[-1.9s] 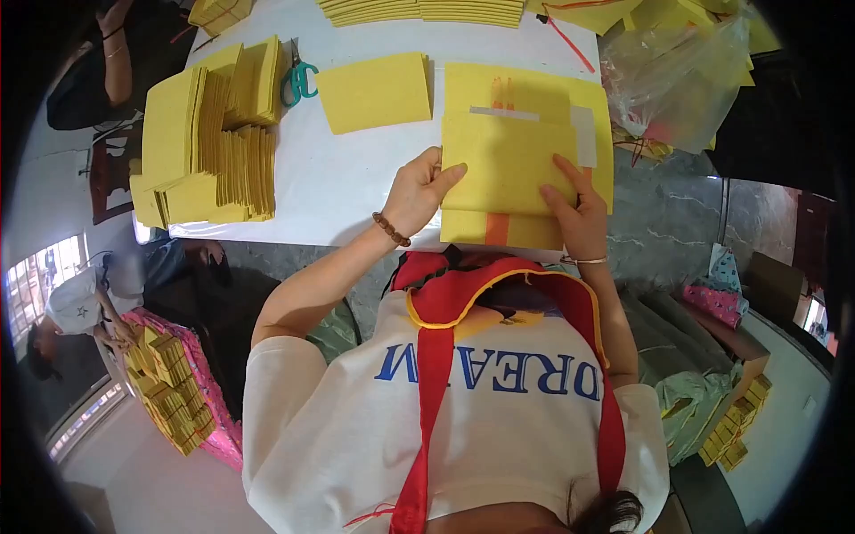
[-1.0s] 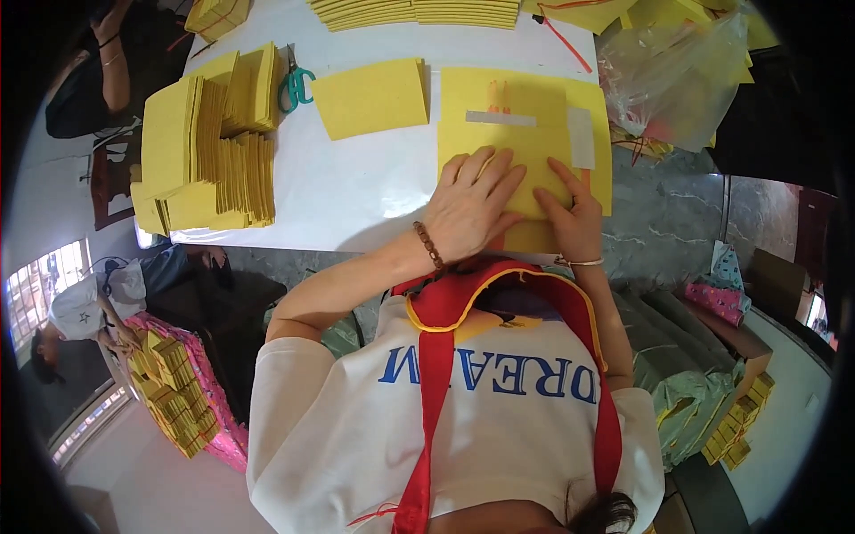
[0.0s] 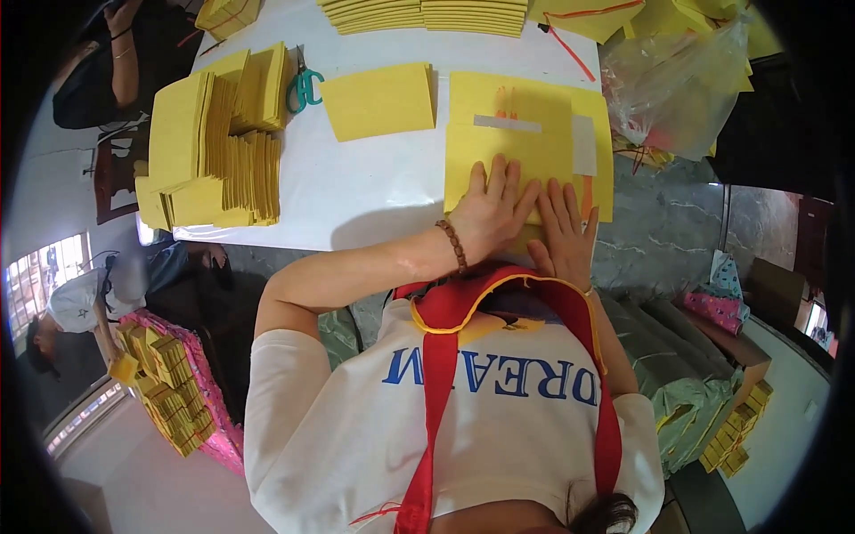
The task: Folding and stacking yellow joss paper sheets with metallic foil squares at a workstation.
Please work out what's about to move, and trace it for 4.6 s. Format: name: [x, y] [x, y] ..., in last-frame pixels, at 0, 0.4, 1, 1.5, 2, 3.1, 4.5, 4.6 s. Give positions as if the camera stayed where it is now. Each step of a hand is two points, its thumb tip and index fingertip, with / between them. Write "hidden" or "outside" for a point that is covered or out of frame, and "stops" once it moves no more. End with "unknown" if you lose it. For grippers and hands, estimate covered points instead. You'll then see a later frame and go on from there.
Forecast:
yellow joss paper sheets with foil: [509, 174] [409, 104] [384, 101] [387, 104] [383, 100] stops
left hand: [513, 215]/[530, 179] [407, 137]/[419, 98] [377, 127]/[398, 100] [402, 139]/[398, 105] [401, 125]/[396, 100] [472, 225]/[470, 220] [470, 253]/[503, 225] [469, 253]/[503, 224]
right hand: [524, 239]/[546, 190] [547, 247]/[561, 193] [535, 236]/[536, 199] [534, 238]/[536, 202] [538, 235]/[536, 201] [592, 211]/[545, 191] [546, 213]/[548, 184] [546, 213]/[548, 184]

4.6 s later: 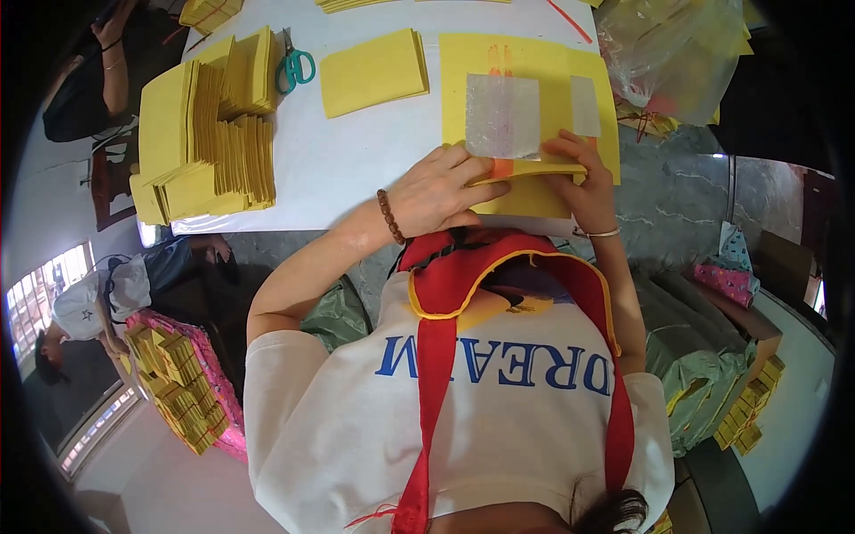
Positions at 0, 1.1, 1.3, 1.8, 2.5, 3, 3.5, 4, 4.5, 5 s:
yellow joss paper sheets with foil: [505, 117] [506, 150] [503, 163] [511, 132] [505, 124] [508, 123] [504, 123] [504, 126] [365, 58] [373, 72]
left hand: [473, 220]/[506, 187] [440, 192]/[470, 173] [448, 211]/[467, 190] [461, 138]/[449, 145] [456, 119]/[445, 134] [516, 158]/[527, 115] [515, 163]/[521, 120] [499, 167]/[523, 131] [362, 89]/[378, 54] [374, 112]/[386, 76]
right hand: [551, 176]/[551, 145] [552, 208]/[557, 190] [549, 227]/[547, 209] [550, 164]/[557, 136] [544, 145]/[552, 122] [542, 144]/[551, 120] [515, 206]/[531, 158] [575, 182]/[564, 148] [586, 177]/[571, 156] [570, 179]/[563, 162]

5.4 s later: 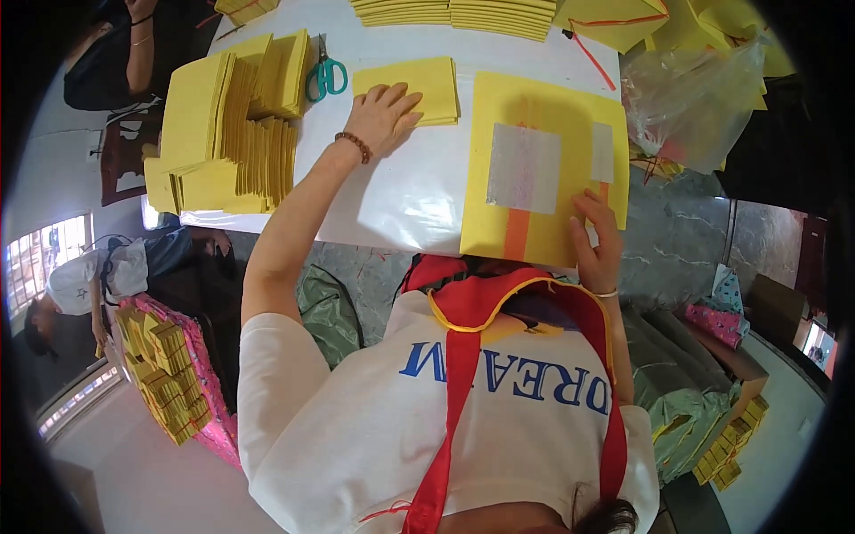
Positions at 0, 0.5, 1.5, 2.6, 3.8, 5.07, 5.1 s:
left hand: [416, 118]/[415, 95] [468, 196]/[486, 174] [486, 260]/[522, 211] [493, 254]/[526, 205] [505, 241]/[506, 232] [502, 212]/[503, 213] [502, 212]/[503, 212]
right hand: [573, 222]/[576, 204] [560, 224]/[559, 207] [593, 221]/[570, 187] [603, 213]/[581, 170] [572, 246]/[565, 220] [568, 249]/[569, 206] [566, 249]/[569, 207]

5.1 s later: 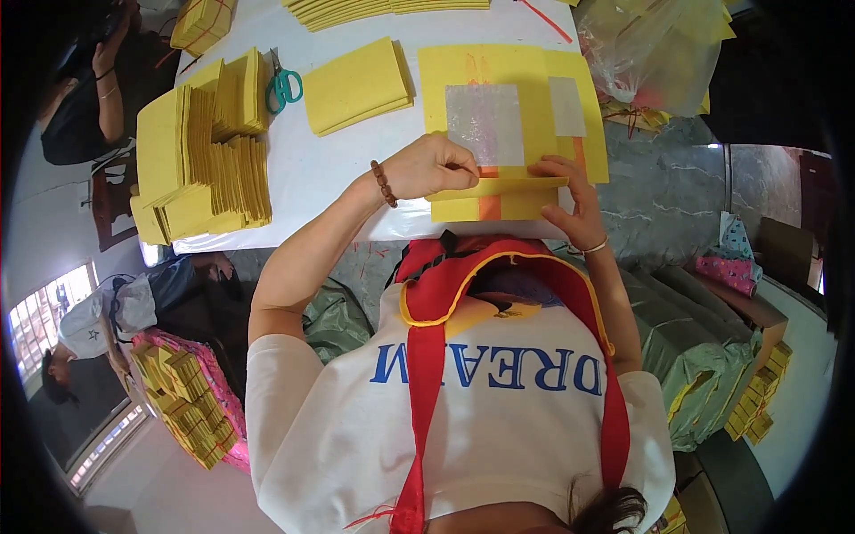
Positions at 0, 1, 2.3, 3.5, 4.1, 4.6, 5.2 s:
yellow joss paper sheets with foil: [486, 125] [485, 171] [483, 134] [482, 139] [351, 78] stops
left hand: [469, 182]/[472, 183] [433, 211]/[450, 186] [426, 134]/[410, 119] [485, 185]/[504, 149] [353, 104]/[359, 75] [358, 119]/[363, 87] [363, 124]/[374, 82]
right hand: [542, 209]/[540, 166] [548, 218]/[539, 199] [535, 160]/[544, 134] [545, 188]/[538, 159] [575, 169]/[563, 154] [564, 173]/[557, 162] [542, 179]/[543, 160]

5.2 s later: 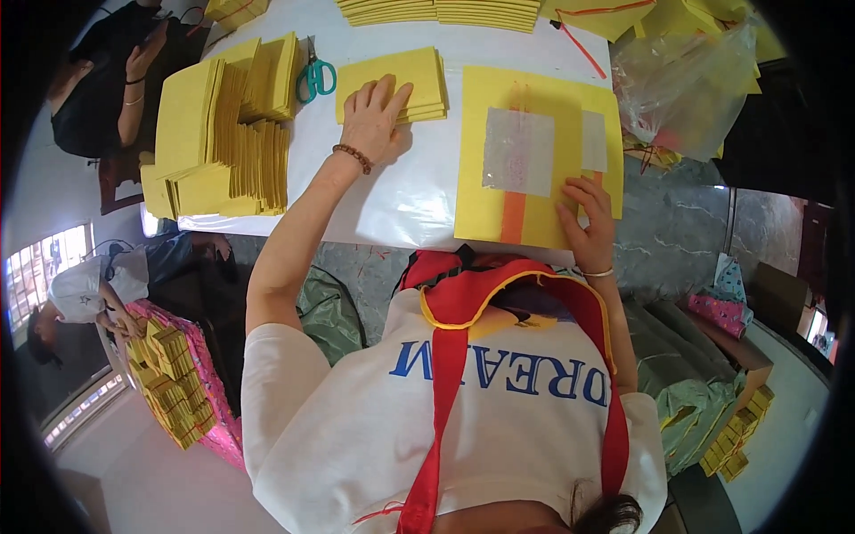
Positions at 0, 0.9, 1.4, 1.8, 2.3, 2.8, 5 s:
yellow joss paper sheets with foil: [520, 152] [519, 151] [520, 149] [520, 149] [522, 146] [516, 195] [515, 159]
left hand: [394, 128]/[412, 87] [481, 214]/[481, 208] [479, 206]/[480, 206] [480, 201]/[479, 206] [473, 213]/[493, 185] [461, 223]/[482, 203] [530, 242]/[548, 179]
right hand: [563, 208]/[566, 190] [579, 192]/[564, 190] [582, 189]/[564, 186] [600, 192]/[567, 187] [563, 200]/[566, 188] [559, 242]/[562, 224] [555, 189]/[567, 161]

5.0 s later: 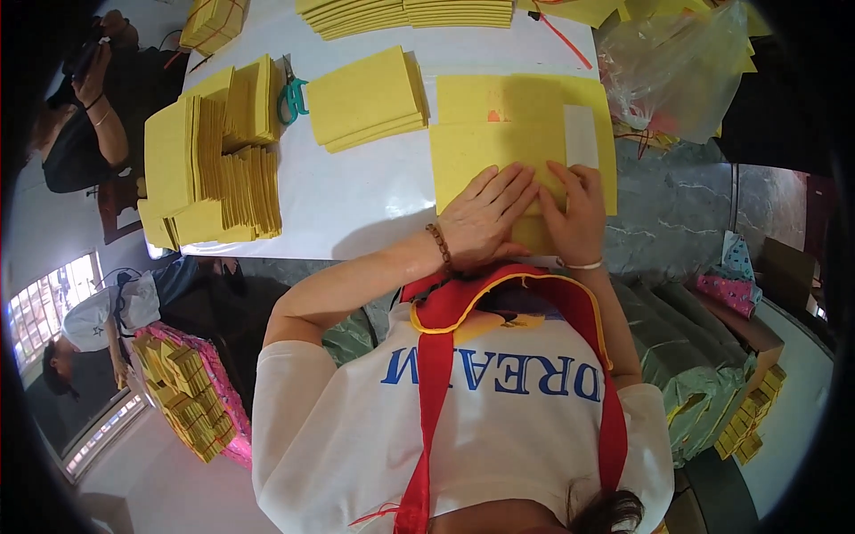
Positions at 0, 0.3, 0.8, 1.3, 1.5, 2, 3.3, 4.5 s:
yellow joss paper sheets with foil: [497, 170] [497, 168] [498, 170] [376, 95] [364, 95] stops
yellow joss paper sheets with foil: hidden hidden hidden [502, 164] [502, 164] [502, 164] [503, 166] [503, 212]
left hand: [521, 249]/[535, 185] [517, 242]/[527, 186] [504, 215]/[522, 172] [384, 120]/[397, 80] [368, 112]/[377, 82] [378, 134]/[381, 92] [472, 232]/[475, 223] [447, 239]/[464, 220]
right hand: [543, 194]/[554, 164] [522, 240]/[530, 193] [525, 234]/[534, 187] [596, 214]/[593, 183] [571, 218]/[563, 197] [557, 217]/[552, 206] [570, 204]/[552, 193] [555, 248]/[553, 227]

